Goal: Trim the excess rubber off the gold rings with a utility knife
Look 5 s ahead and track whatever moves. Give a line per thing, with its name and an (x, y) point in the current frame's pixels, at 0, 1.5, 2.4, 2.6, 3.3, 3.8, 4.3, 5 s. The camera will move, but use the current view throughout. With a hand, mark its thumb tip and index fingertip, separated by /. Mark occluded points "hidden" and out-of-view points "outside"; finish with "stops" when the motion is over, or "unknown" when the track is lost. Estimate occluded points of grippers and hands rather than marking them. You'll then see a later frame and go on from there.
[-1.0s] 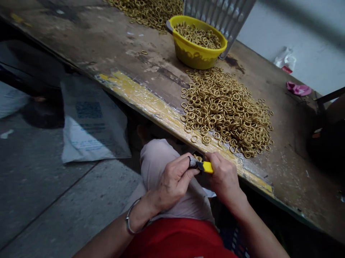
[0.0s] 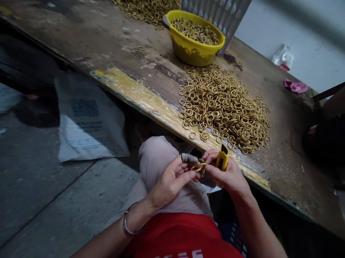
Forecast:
yellow utility knife: (222, 159) (226, 161) (220, 170) (221, 167) (215, 172) (219, 173) (222, 176) (224, 172)
small bunch of gold rings: (199, 167) (214, 162) (200, 168) (201, 169) (203, 168) (201, 169) (200, 169) (215, 149)
left hand: (197, 172)/(197, 166) (196, 176)/(197, 182) (199, 163)/(196, 162) (198, 165)/(196, 164) (201, 164)/(196, 165) (200, 169)/(198, 165) (201, 169)/(198, 168) (211, 147)/(212, 153)
right hand: (204, 165)/(207, 169) (215, 150)/(219, 157) (205, 170)/(203, 163) (204, 170)/(203, 162) (202, 171)/(203, 170) (203, 170)/(203, 172) (205, 172)/(204, 171) (218, 159)/(215, 157)

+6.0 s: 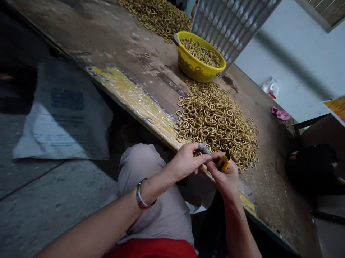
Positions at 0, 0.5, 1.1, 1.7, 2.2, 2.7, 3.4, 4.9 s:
yellow utility knife: (224, 162) (229, 170) (220, 180) (230, 182) (220, 184) (207, 198) (209, 199) (194, 206)
small bunch of gold rings: (211, 157) (207, 163) (203, 166) (210, 171) (203, 177) (188, 204) (137, 217) (172, 206)
left hand: (213, 158)/(207, 158) (210, 158)/(206, 159) (207, 160)/(208, 159) (208, 156)/(204, 160) (205, 171)/(201, 171) (181, 195)/(178, 209) (153, 201)/(151, 211) (188, 207)/(184, 210)
right hand: (207, 160)/(211, 162) (213, 166)/(212, 165) (205, 173)/(206, 178) (216, 177)/(214, 173) (206, 179)/(207, 170) (193, 196)/(195, 193) (194, 201)/(196, 196) (196, 198)/(190, 198)

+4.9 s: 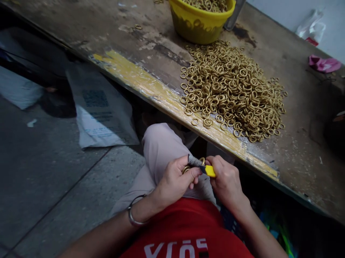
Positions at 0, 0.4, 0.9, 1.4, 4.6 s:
yellow utility knife: (209, 171) (227, 141) (223, 153) (216, 154) hidden
small bunch of gold rings: (187, 169) (196, 168) (192, 159) (185, 160) hidden
left hand: (201, 169)/(199, 172) (210, 171)/(204, 170) (200, 159)/(198, 155) (201, 158)/(195, 157) unknown
right hand: (210, 164)/(205, 164) (225, 139)/(221, 140) (212, 150)/(210, 155) (199, 157)/(200, 159) unknown

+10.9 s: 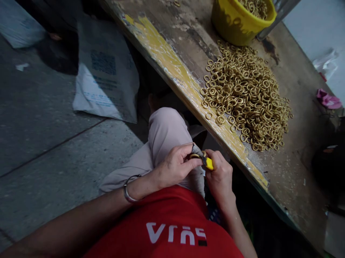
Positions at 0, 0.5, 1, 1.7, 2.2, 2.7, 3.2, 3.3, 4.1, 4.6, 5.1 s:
yellow utility knife: (208, 163) (206, 163) (222, 162) (221, 160) (223, 165) (223, 167) (208, 167) (204, 161) (219, 160) (219, 155) (220, 158)
small bunch of gold rings: (196, 156) (195, 157) (198, 159) (201, 154) (203, 159) (204, 162) (204, 158) (200, 156) hidden hidden hidden
left hand: (203, 160)/(200, 164) (199, 160)/(195, 166) (201, 165)/(195, 157) (202, 159)/(198, 157) (203, 162)/(196, 162) (206, 166)/(202, 168) (201, 163)/(198, 168) (199, 164)/(194, 171) (220, 120)/(217, 123) (221, 117)/(220, 121) (225, 123)/(223, 121)
right hand: (211, 160)/(202, 153) (205, 160)/(199, 154) (208, 155)/(204, 157) (207, 153)/(204, 155) (207, 159)/(206, 158) (207, 160)/(205, 159) (207, 162)/(202, 157) (207, 161)/(203, 156) (212, 154)/(208, 155) (212, 148)/(207, 150) (212, 150)/(206, 153)

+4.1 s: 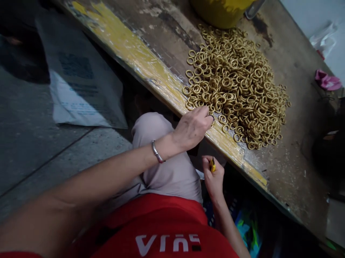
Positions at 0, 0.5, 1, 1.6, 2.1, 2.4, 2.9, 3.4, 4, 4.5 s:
yellow utility knife: (212, 166) (211, 161) (212, 165) (238, 160) (228, 161) (230, 159) (207, 163) (227, 138) (222, 136) (207, 145)
gold ring: hidden hidden hidden (219, 140) (207, 153) (207, 156) (204, 152) (210, 170) hidden hidden
gold ring: hidden hidden hidden hidden (205, 118) (205, 118) (205, 118) (205, 118) (205, 113) (213, 131)
left hand: (208, 121)/(206, 125) (210, 118)/(209, 122) (216, 124)/(213, 122) (225, 134)/(217, 139) (214, 151)/(202, 158) (211, 167)/(205, 164) (201, 157)/(196, 165) (208, 178)/(203, 183) (197, 118)/(195, 126) (211, 134)/(204, 138)
right hand: (205, 159)/(201, 161) (202, 155)/(198, 157) (203, 158)/(197, 161) (225, 150)/(219, 145) (210, 154)/(206, 156) (210, 153)/(205, 154) (209, 160)/(201, 156) (230, 145)/(223, 138) (221, 137)/(218, 133) (213, 151)/(205, 144)

